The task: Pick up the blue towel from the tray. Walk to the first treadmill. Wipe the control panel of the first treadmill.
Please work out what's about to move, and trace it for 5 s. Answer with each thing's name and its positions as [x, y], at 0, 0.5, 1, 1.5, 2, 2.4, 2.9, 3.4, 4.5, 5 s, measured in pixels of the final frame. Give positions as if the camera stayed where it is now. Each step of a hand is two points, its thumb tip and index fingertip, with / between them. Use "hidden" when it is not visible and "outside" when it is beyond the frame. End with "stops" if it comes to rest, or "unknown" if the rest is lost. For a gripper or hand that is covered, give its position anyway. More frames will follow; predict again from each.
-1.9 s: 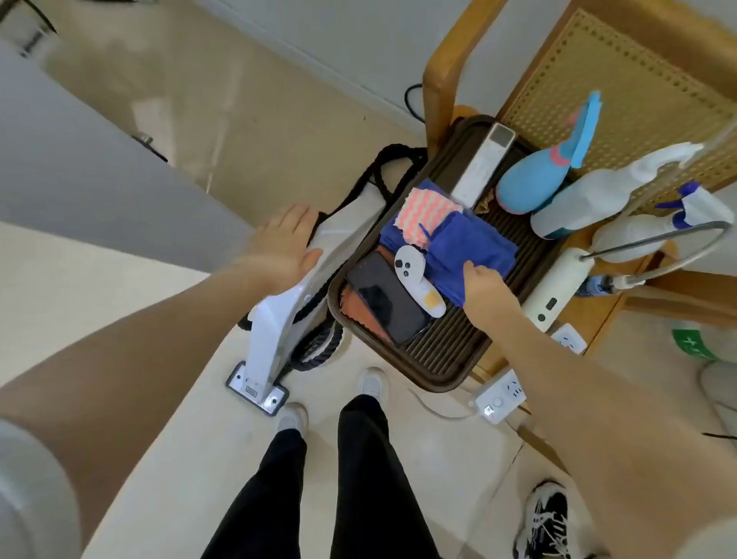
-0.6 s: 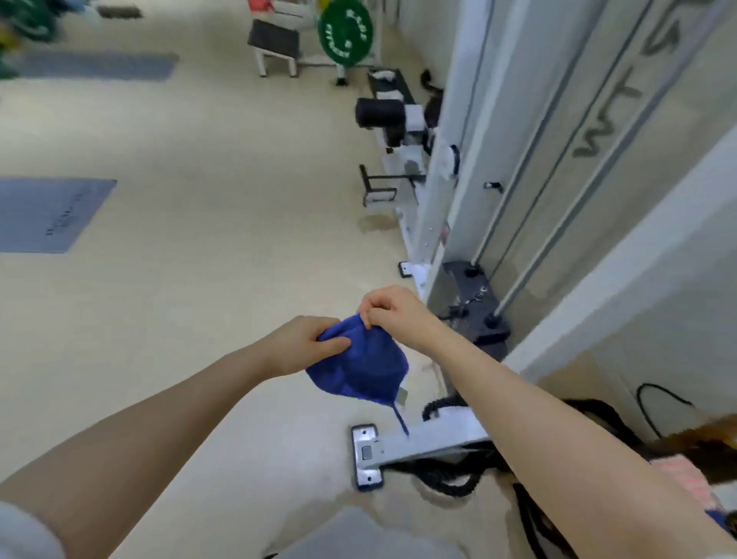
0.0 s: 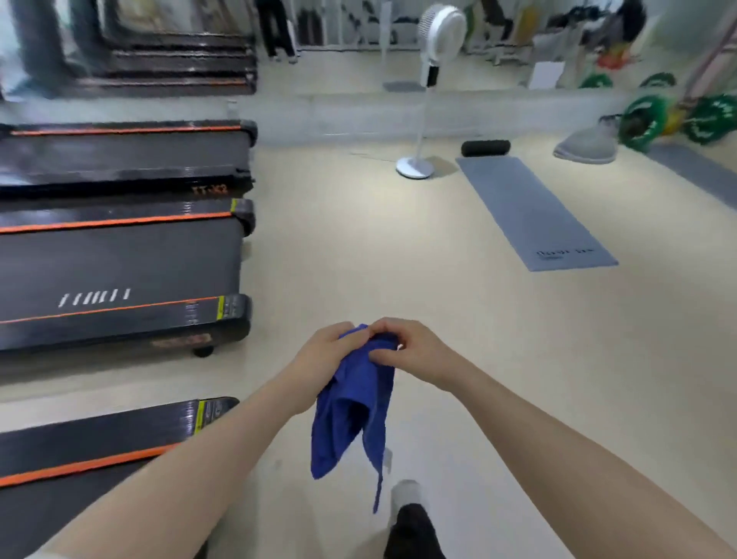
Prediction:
blue towel: [352, 403] [259, 336] outside outside outside hidden hidden hidden hidden hidden
left hand: [371, 332]/[362, 350] [230, 303]/[244, 306] outside outside outside unknown
right hand: [373, 356]/[361, 342] [281, 301]/[260, 307] outside outside outside unknown

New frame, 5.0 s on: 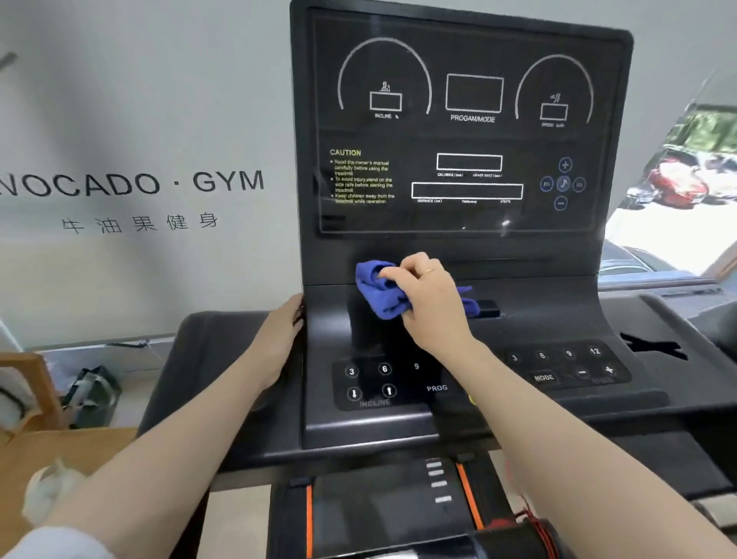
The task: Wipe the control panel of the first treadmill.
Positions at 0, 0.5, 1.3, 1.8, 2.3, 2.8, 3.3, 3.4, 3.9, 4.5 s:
blue towel: [387, 290] [323, 348] [356, 351] [400, 316] [381, 345] [359, 234] [334, 183] [333, 153] [333, 70] [381, 24]
left hand: [305, 298]/[329, 295] [303, 311]/[318, 293] [306, 330]/[306, 287] [308, 329]/[310, 287] [310, 317]/[302, 286] [307, 274]/[292, 245] [297, 87]/[299, 74] [293, 90]/[299, 84] [299, 99]/[292, 75] [296, 99]/[287, 71]
right hand: [417, 304]/[387, 277] [336, 351]/[305, 341] [377, 350]/[347, 348] [415, 325]/[397, 310] [394, 346]/[372, 334] [378, 255]/[362, 220] [352, 202]/[325, 168] [353, 166]/[327, 137] [349, 84]/[327, 56] [395, 44]/[376, 3]

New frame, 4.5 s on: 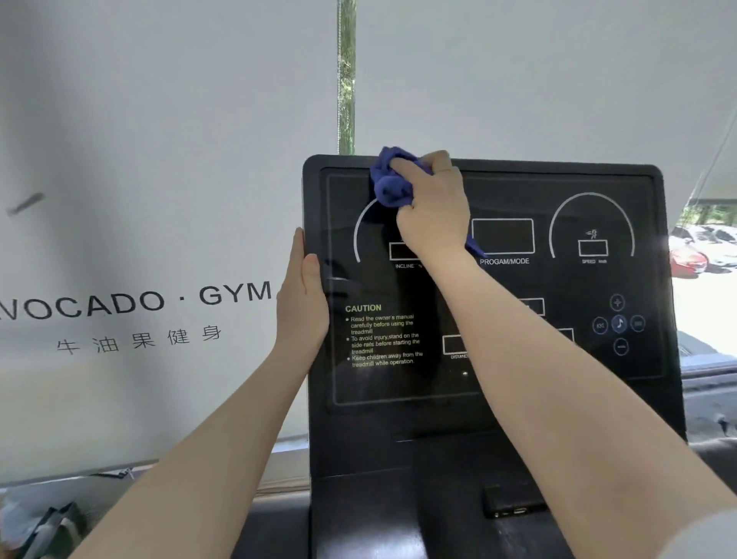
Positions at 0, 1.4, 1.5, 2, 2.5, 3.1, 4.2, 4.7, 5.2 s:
blue towel: [396, 179] [362, 311] [376, 266] [400, 267] [462, 196] [479, 278] [580, 200] [568, 248] [513, 308]
left hand: [306, 255]/[297, 225] [310, 256]/[298, 230] [309, 255]/[302, 230] [307, 260]/[301, 234] [358, 292]/[312, 252] [482, 341]/[383, 304] [521, 335]/[457, 268] [529, 348]/[457, 280] [510, 351]/[452, 283]
right hand: [413, 196]/[391, 160] [378, 321]/[351, 296] [392, 277]/[366, 254] [421, 277]/[392, 256] [481, 210]/[459, 186] [500, 287]/[469, 271] [591, 221]/[584, 183] [585, 268]/[564, 237] [528, 332]/[511, 303]

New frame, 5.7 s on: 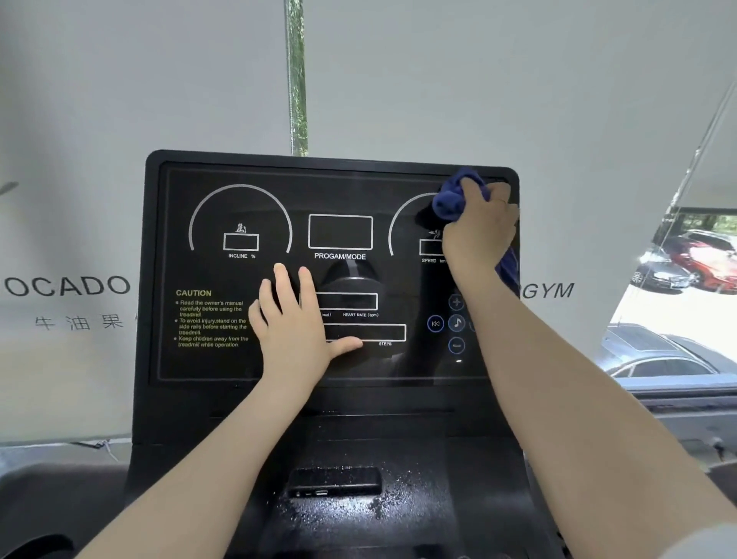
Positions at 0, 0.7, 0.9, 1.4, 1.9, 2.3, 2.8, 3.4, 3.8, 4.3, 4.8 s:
blue towel: [458, 198] [479, 201] [424, 289] [455, 242] [428, 312] [454, 282] [446, 308] [241, 358] [337, 287] [163, 327] [281, 282]
left hand: [362, 352]/[297, 288] [359, 348]/[296, 285] [357, 350]/[297, 280] [356, 345]/[295, 281] [355, 344]/[297, 275] [355, 344]/[296, 277] [341, 325]/[298, 267] [169, 326]/[138, 288] [148, 336]/[157, 310] [172, 352]/[166, 324] [144, 344]/[146, 310]
right hand: [470, 219]/[467, 181] [492, 220]/[473, 188] [442, 301]/[417, 277] [468, 264]/[449, 234] [447, 329]/[420, 304] [464, 309]/[448, 275] [461, 333]/[441, 298] [263, 389]/[246, 349] [346, 315]/[344, 274] [172, 366]/[168, 321] [285, 308]/[284, 269]

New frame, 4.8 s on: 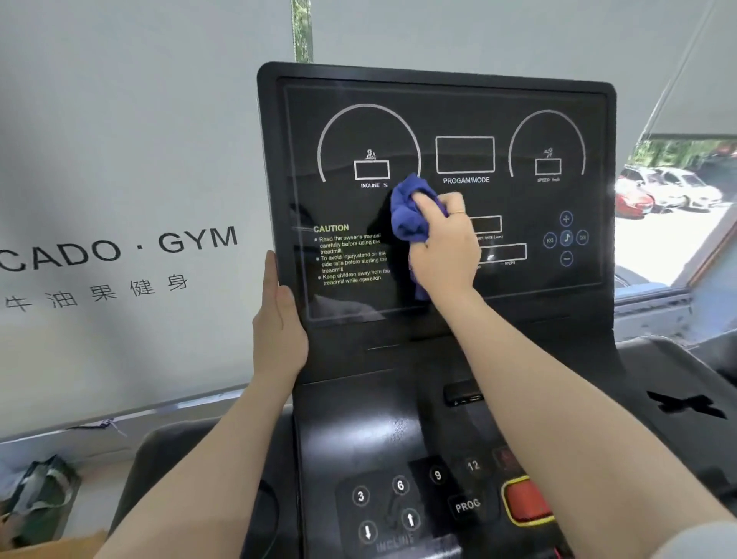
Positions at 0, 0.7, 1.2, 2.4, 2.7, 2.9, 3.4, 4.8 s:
blue towel: [413, 211] [358, 309] [338, 330] [515, 290] [513, 303] [489, 329] [553, 318] [462, 336]
left hand: [282, 288]/[270, 254] [282, 286]/[269, 251] [282, 285]/[270, 251] [278, 288]/[243, 268] [340, 315]/[284, 333] [422, 323]/[342, 333] [494, 326]/[408, 346] [432, 372]/[392, 335]
right hand: [422, 237]/[413, 197] [381, 319]/[357, 297] [350, 341]/[329, 315] [533, 314]/[511, 279] [527, 332]/[508, 295] [511, 339]/[477, 319] [572, 345]/[551, 307] [480, 360]/[464, 334]

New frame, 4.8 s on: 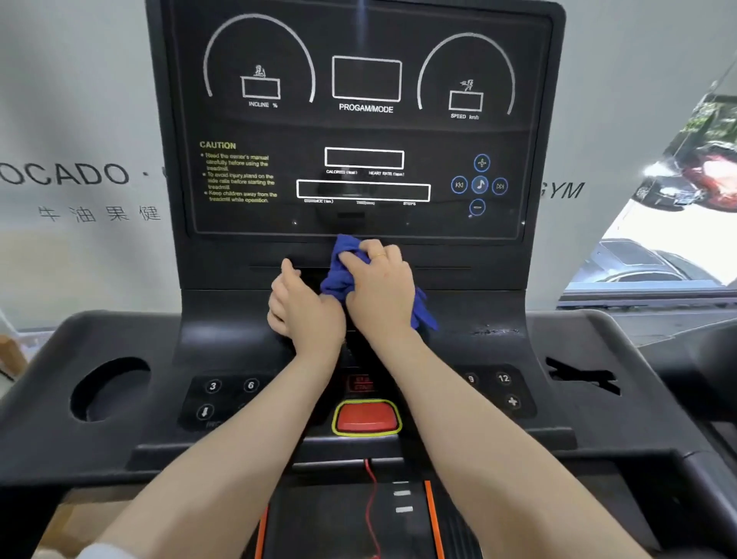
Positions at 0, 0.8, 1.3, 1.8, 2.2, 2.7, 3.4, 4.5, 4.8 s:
blue towel: [348, 270] [281, 264] [189, 261] [277, 295] [243, 304] [325, 296] [447, 293] [442, 324] [498, 310]
left hand: [311, 299]/[280, 259] [182, 261]/[191, 232] [174, 248]/[197, 255] [200, 278]/[190, 239] [199, 280]/[189, 244] [214, 281]/[184, 244] [334, 314]/[341, 272] [351, 313]/[355, 272] [345, 312]/[354, 267]
right hand: [362, 294]/[350, 268] [301, 286]/[284, 257] [206, 299]/[196, 251] [293, 306]/[280, 284] [262, 307]/[250, 293] [336, 311]/[324, 290] [458, 311]/[448, 286] [464, 337]/[434, 316] [521, 336]/[495, 301]

